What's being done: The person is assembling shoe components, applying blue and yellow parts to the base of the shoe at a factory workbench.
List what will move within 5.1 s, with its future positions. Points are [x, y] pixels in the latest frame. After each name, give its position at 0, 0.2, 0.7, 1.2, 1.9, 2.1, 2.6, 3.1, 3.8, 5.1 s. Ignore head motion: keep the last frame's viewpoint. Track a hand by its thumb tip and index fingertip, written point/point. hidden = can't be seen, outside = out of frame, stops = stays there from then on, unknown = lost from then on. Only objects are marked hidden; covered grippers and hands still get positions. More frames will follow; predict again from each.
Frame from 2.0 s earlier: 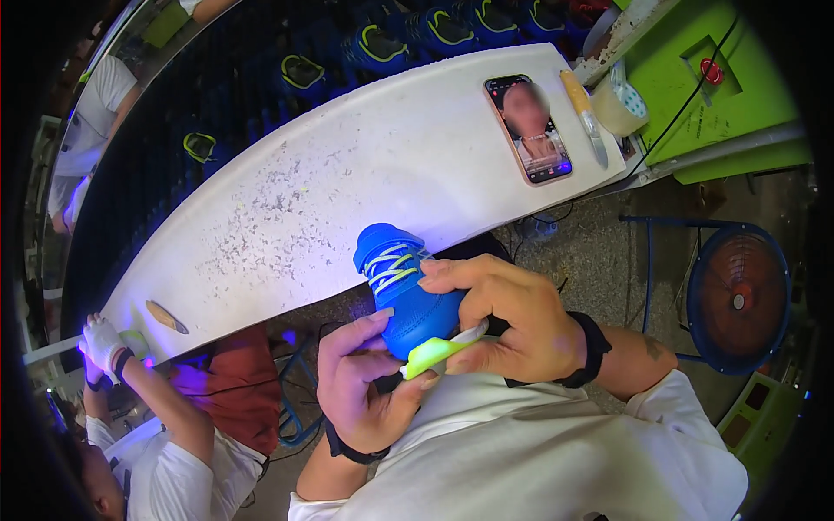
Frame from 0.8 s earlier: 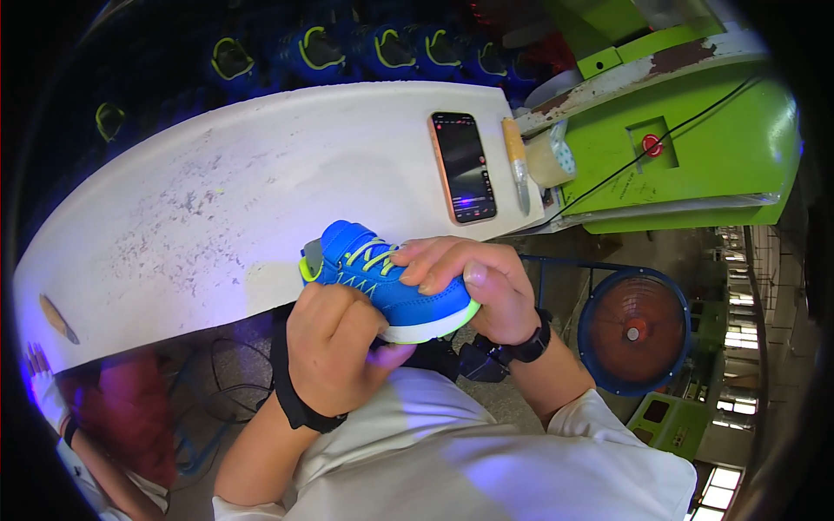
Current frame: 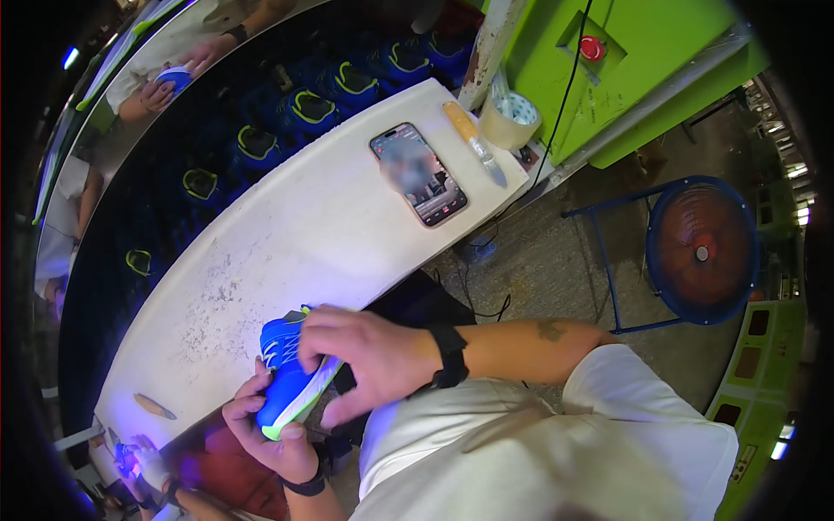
blue shoe upper: [289, 367] [300, 375] [303, 367] [273, 372] [227, 343] [230, 350] [224, 338] [238, 338] [210, 318] hidden
white and lime sole: [302, 400] [320, 405] [328, 406] [290, 404] [255, 307] [245, 327] [243, 286] [250, 299] [260, 323] hidden
blue shoe upper: [257, 146] [257, 146] [257, 146] [257, 146] [257, 146] [257, 146] [257, 146] [257, 146] [257, 146] [193, 194]
left hand: [298, 428]/[258, 395] [322, 441]/[275, 405] [337, 421]/[290, 408] [296, 411]/[249, 367] [294, 362]/[241, 315] [279, 359]/[237, 316] [265, 359]/[233, 313] [288, 350]/[248, 317] [202, 340]/[204, 298] [204, 197]/[193, 207]
right hand: [331, 420]/[315, 364] [345, 400]/[339, 359] [340, 396]/[347, 367] [316, 383]/[304, 359] [222, 358]/[205, 287] [247, 386]/[203, 316] [235, 332]/[208, 305] [256, 342]/[197, 273] [275, 346]/[245, 277] unknown

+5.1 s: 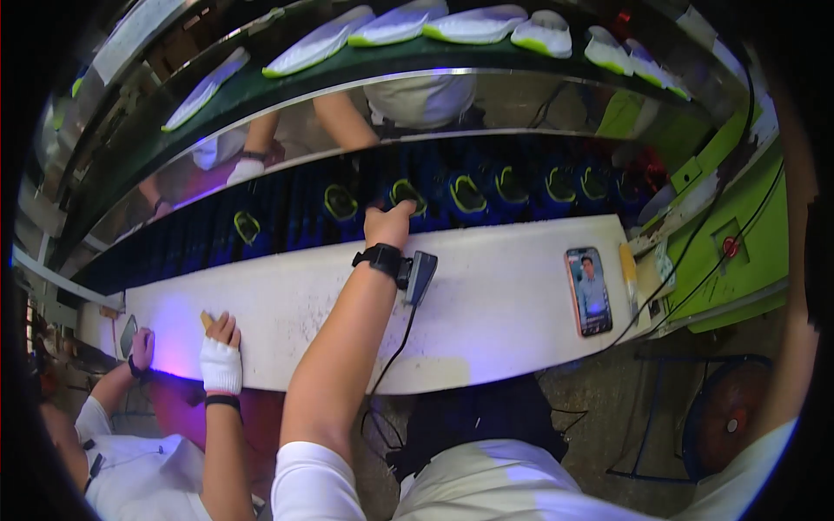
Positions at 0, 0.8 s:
blue shoe upper: [409, 201] [421, 283]
white and lime sole: [319, 43] [297, 61]
left hand: [407, 206]/[382, 203] [377, 291]/[377, 261]

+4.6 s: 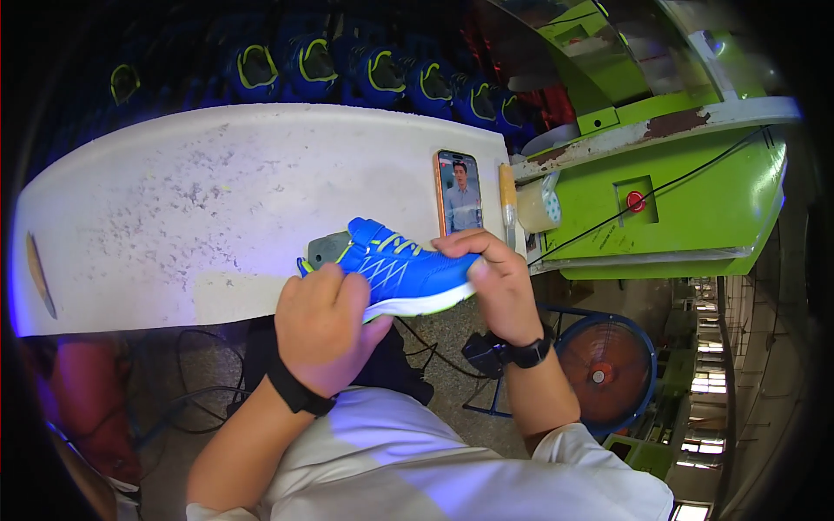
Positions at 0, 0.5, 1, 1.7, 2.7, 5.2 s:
blue shoe upper: [391, 270] [381, 275] [282, 351] [264, 342] [257, 288] hidden
white and lime sole: [420, 303] [409, 303] [299, 394] [281, 393] [293, 272] [280, 212]
left hand: [376, 322]/[360, 306] [367, 331]/[329, 273] [322, 458]/[229, 373] [285, 415]/[231, 375] [289, 327]/[223, 232] [106, 259]/[121, 206]
right hand: [460, 270]/[448, 253] [530, 315]/[432, 232] [319, 394]/[331, 340] [302, 368]/[320, 336] [327, 217]/[265, 202] [392, 209]/[370, 170]

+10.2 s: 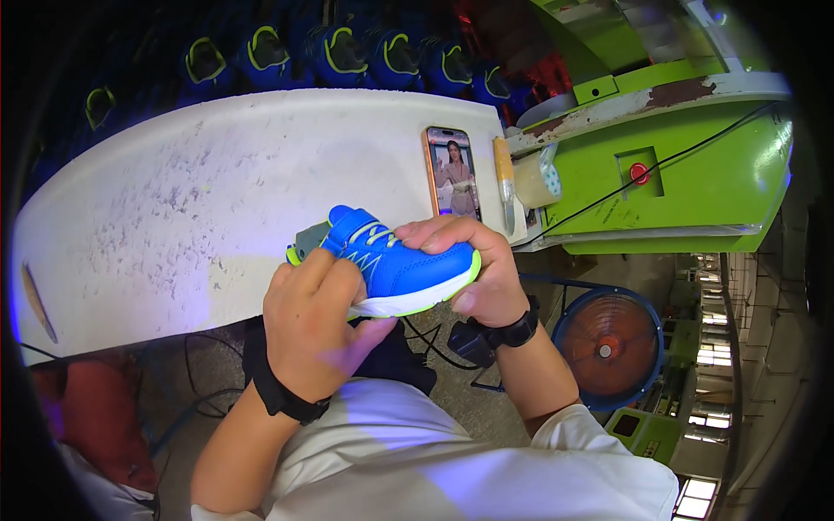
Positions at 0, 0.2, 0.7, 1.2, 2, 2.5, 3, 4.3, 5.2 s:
blue shoe upper: [388, 260] [398, 251] [397, 243] [237, 327] [245, 339] [207, 331] [263, 217] [270, 230] [212, 308]
white and lime sole: [420, 298] [423, 291] [423, 276] [266, 383] [289, 395] [236, 375] [351, 236] [318, 232] [226, 357]
left hand: [377, 317]/[354, 300] [387, 306]/[362, 294] [400, 299]/[380, 269] [250, 431]/[184, 361] [312, 419]/[255, 387] [250, 414]/[180, 333] [293, 316]/[204, 156] [315, 293]/[247, 216] [194, 393]/[147, 296]
right hand: [451, 304]/[428, 248] [455, 291]/[435, 243] [415, 271]/[432, 227] [297, 406]/[292, 335] [307, 385]/[321, 349] [269, 361]/[282, 322] [385, 126]/[304, 138] [285, 178]/[249, 123] [271, 356]/[244, 266]

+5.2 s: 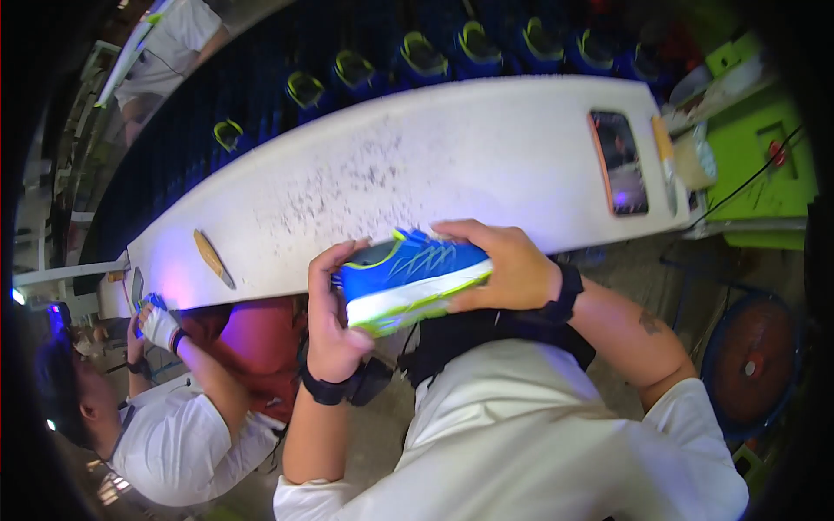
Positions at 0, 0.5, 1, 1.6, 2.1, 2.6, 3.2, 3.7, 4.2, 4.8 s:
blue shoe upper: [353, 73] [350, 83] [315, 78] [400, 230] [408, 206] [509, 238] [511, 273] [509, 289] [509, 289] [531, 264]
white and lime sole: hidden outside outside outside [500, 241] [446, 282] [486, 328] [494, 362] [503, 365] [519, 337]
left hand: [385, 323]/[351, 250] [369, 82]/[339, 88] [317, 81]/[318, 83] [396, 278]/[400, 232] [415, 215]/[387, 158] [501, 318]/[464, 283] [507, 348]/[476, 335] [506, 366]/[473, 359] [510, 365]/[485, 358] [544, 327]/[520, 329]

